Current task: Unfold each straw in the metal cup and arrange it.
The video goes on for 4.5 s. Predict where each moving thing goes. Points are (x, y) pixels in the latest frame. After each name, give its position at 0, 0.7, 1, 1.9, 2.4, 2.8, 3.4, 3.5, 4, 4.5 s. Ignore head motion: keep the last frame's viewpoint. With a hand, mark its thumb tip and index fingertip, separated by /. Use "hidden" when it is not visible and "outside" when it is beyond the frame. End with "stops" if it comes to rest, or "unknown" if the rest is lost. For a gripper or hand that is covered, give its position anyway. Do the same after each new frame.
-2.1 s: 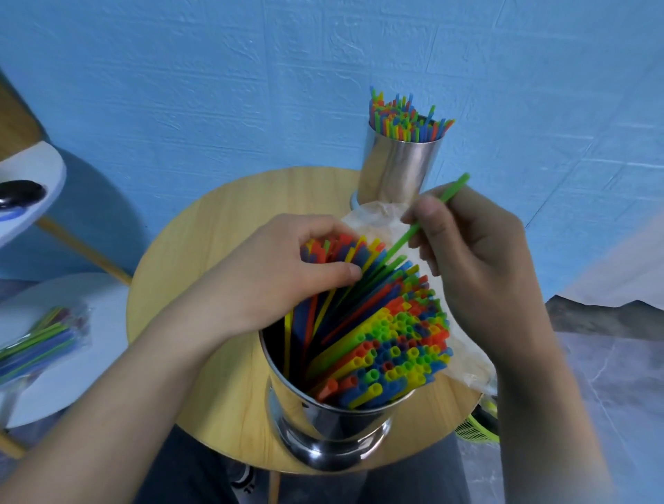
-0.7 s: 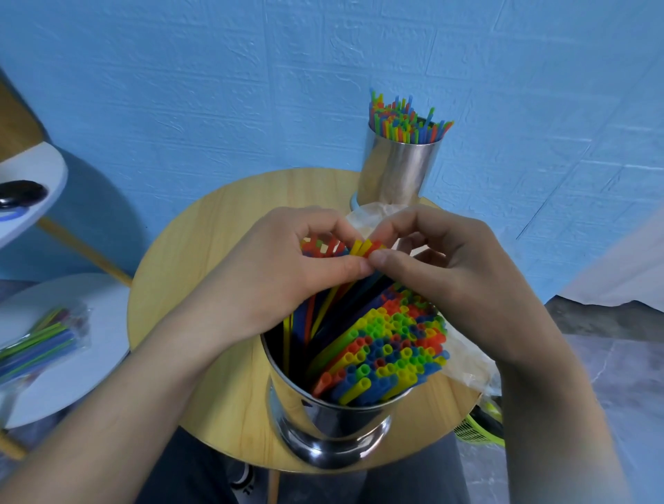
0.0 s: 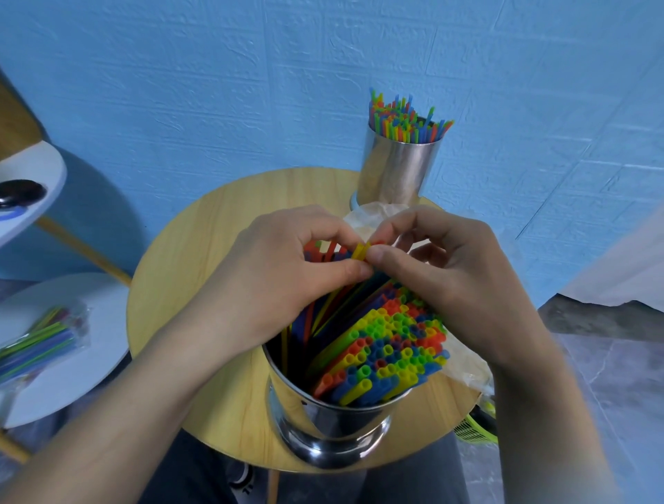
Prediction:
red and yellow straw pair: (340, 281) (345, 263) (304, 173) (309, 192) (337, 188) (468, 209) (372, 274) (363, 287) (355, 297) hidden
yellow straw: hidden (362, 282) (381, 277) (403, 265) (367, 291) (367, 291) hidden hidden hidden hidden
left hand: (380, 263)/(374, 257) (380, 228)/(381, 222) (284, 114)/(283, 123) (239, 144)/(236, 153) (256, 158)/(253, 168) (338, 211)/(349, 213) (348, 264)/(345, 260) (350, 265)/(343, 253) (373, 253)/(376, 251) (372, 211)/(387, 208)
right hand: (370, 252)/(372, 256) (389, 226)/(385, 228) (381, 236)/(373, 234) (434, 198)/(396, 231) (408, 216)/(403, 201) (558, 161)/(527, 190) (400, 217)/(396, 227) (405, 215)/(386, 241) (391, 235)/(383, 251) (394, 237)/(385, 245)

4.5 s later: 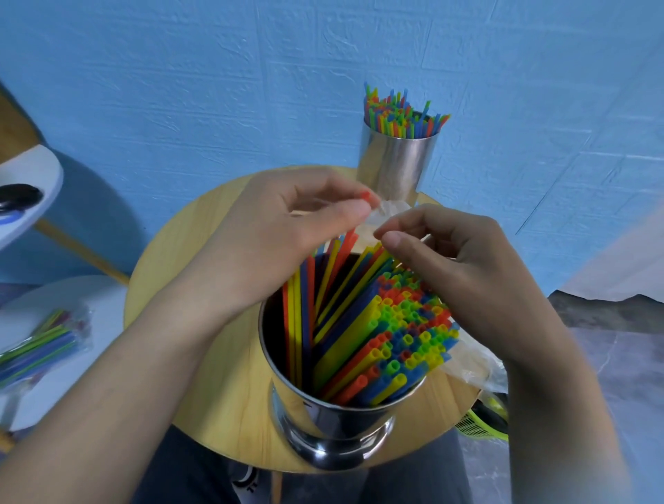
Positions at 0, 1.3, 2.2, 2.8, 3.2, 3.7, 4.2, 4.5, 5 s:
red straw: (341, 257) (470, 204) (358, 291) hidden hidden hidden hidden hidden hidden
yellow straw: hidden hidden hidden (341, 291) (337, 228) (355, 177) (417, 243) (386, 263) hidden
left hand: (364, 208)/(378, 205) (351, 264)/(353, 253) (371, 263)/(366, 250) (373, 263)/(364, 254) (362, 165)/(363, 156) (260, 128)/(256, 132) (371, 276)/(368, 256) (377, 266)/(362, 259) (370, 261)/(373, 259)
right hand: (387, 235)/(378, 242) (554, 150)/(497, 189) (390, 243)/(385, 240) (388, 247)/(377, 245) (398, 227)/(383, 241) (418, 217)/(407, 196) (456, 186)/(435, 224) (403, 225)/(408, 216) (392, 236)/(378, 253)

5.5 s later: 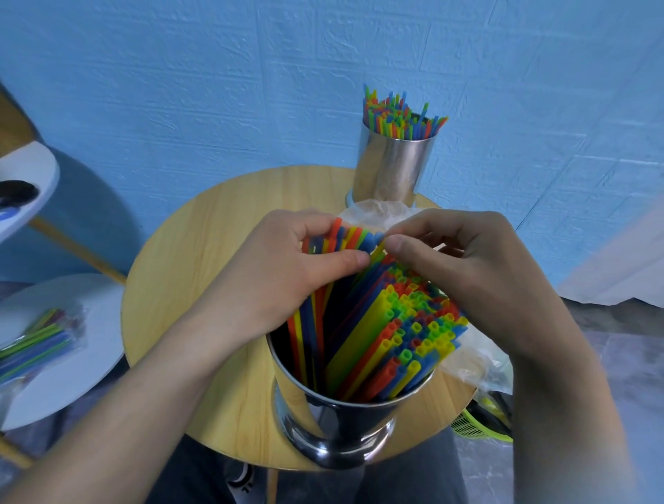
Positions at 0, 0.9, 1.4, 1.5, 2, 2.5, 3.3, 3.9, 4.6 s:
green and yellow straw pair: (355, 283) (351, 285) (369, 258) (367, 254) (350, 199) (289, 151) (367, 171) (427, 241) hidden
left hand: (367, 258)/(370, 254) (381, 258)/(370, 250) (381, 270)/(370, 255) (399, 266)/(381, 248) (372, 169)/(368, 170) (252, 88)/(261, 92) (278, 149)/(274, 163) (370, 256)/(385, 245) (364, 204)/(377, 194)
right hand: (389, 239)/(386, 257) (388, 243)/(376, 234) (404, 219)/(405, 216) (406, 218)/(406, 216) (416, 211)/(400, 210) (397, 219)/(400, 200) (442, 189)/(434, 172) (458, 176)/(439, 216) (385, 246)/(384, 254)

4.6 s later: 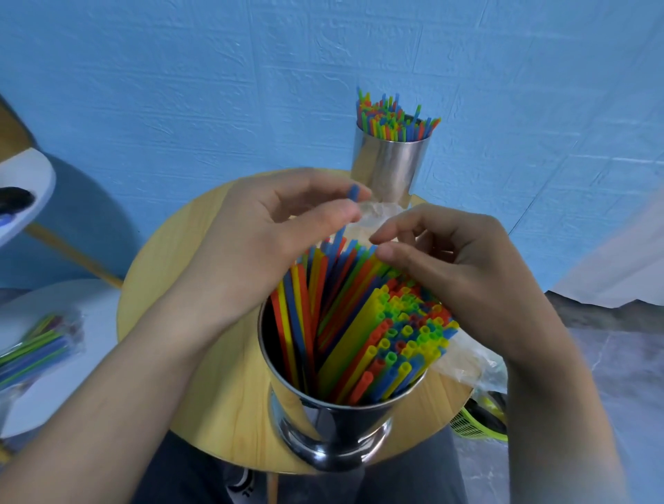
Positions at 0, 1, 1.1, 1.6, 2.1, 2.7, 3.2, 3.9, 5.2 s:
blue straw: (332, 255) (441, 215) (407, 236) (365, 291) hidden hidden hidden hidden hidden
blue straw: hidden hidden hidden hidden (334, 262) (325, 175) (458, 191) (368, 281) hidden
left hand: (354, 207)/(367, 196) (360, 247)/(365, 231) (355, 252)/(365, 245) (362, 245)/(371, 234) (356, 215)/(367, 210) (219, 114)/(222, 113) (325, 204)/(333, 204) (367, 252)/(375, 234) (379, 239)/(376, 225)
right hand: (376, 248)/(375, 256) (477, 169)/(453, 201) (431, 194)/(420, 215) (394, 223)/(379, 240) (390, 232)/(385, 249) (382, 243)/(380, 219) (498, 170)/(472, 185) (407, 219)/(387, 220) (374, 249)/(373, 255)

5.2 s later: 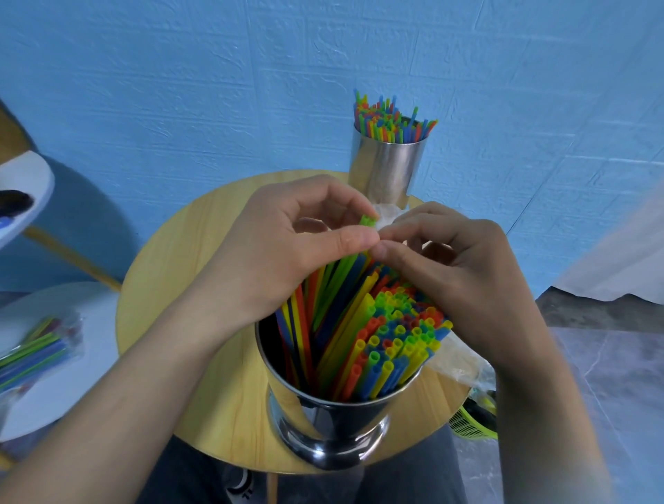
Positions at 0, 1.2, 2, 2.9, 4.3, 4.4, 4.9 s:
green straw: (340, 273) (299, 174) (425, 229) hidden hidden hidden hidden
red straw: hidden hidden hidden (333, 272) (379, 261) (370, 269) (347, 295)
left hand: (376, 239)/(373, 225) (287, 116)/(300, 119) (351, 252)/(360, 252) (361, 232)/(372, 228) (343, 243)/(349, 249) (344, 241)/(347, 247) (342, 234)/(346, 236)
right hand: (371, 249)/(370, 255) (381, 235)/(380, 221) (454, 184)/(432, 218) (380, 244)/(376, 244) (391, 224)/(384, 235) (382, 237)/(389, 219) (383, 251)/(378, 242)

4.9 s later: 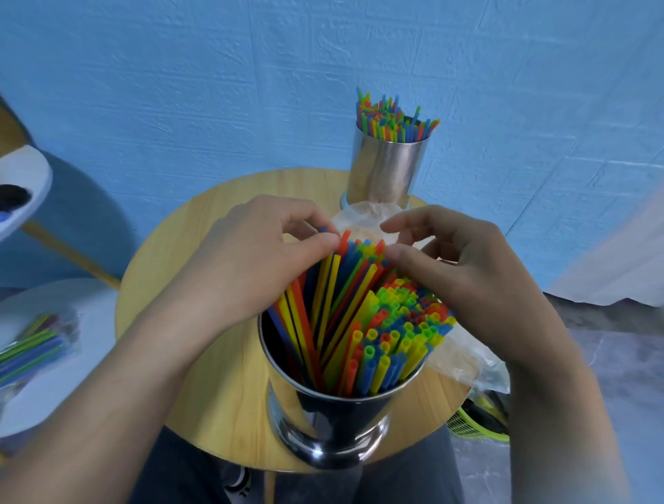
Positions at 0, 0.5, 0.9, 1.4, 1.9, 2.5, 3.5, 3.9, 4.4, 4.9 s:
small bunch of red straws: hidden hidden (349, 285) (346, 284) (342, 285) (360, 255) (476, 196) (383, 266) (352, 302) (352, 302)
left hand: (346, 232)/(349, 234) (358, 241)/(360, 239) (362, 244)/(359, 239) (362, 244)/(359, 239) (361, 242)/(361, 237) (385, 238)/(389, 225) (318, 178)/(342, 186) (349, 264)/(357, 255) (353, 261)/(354, 254) (356, 262)/(357, 256)
right hand: (387, 251)/(381, 241) (379, 249)/(373, 257) (376, 251)/(375, 258) (373, 254)/(372, 259) (367, 253)/(369, 259) (391, 217)/(395, 219) (551, 156)/(516, 181) (386, 230)/(394, 228) (387, 249)/(382, 251) (388, 247)/(377, 255)

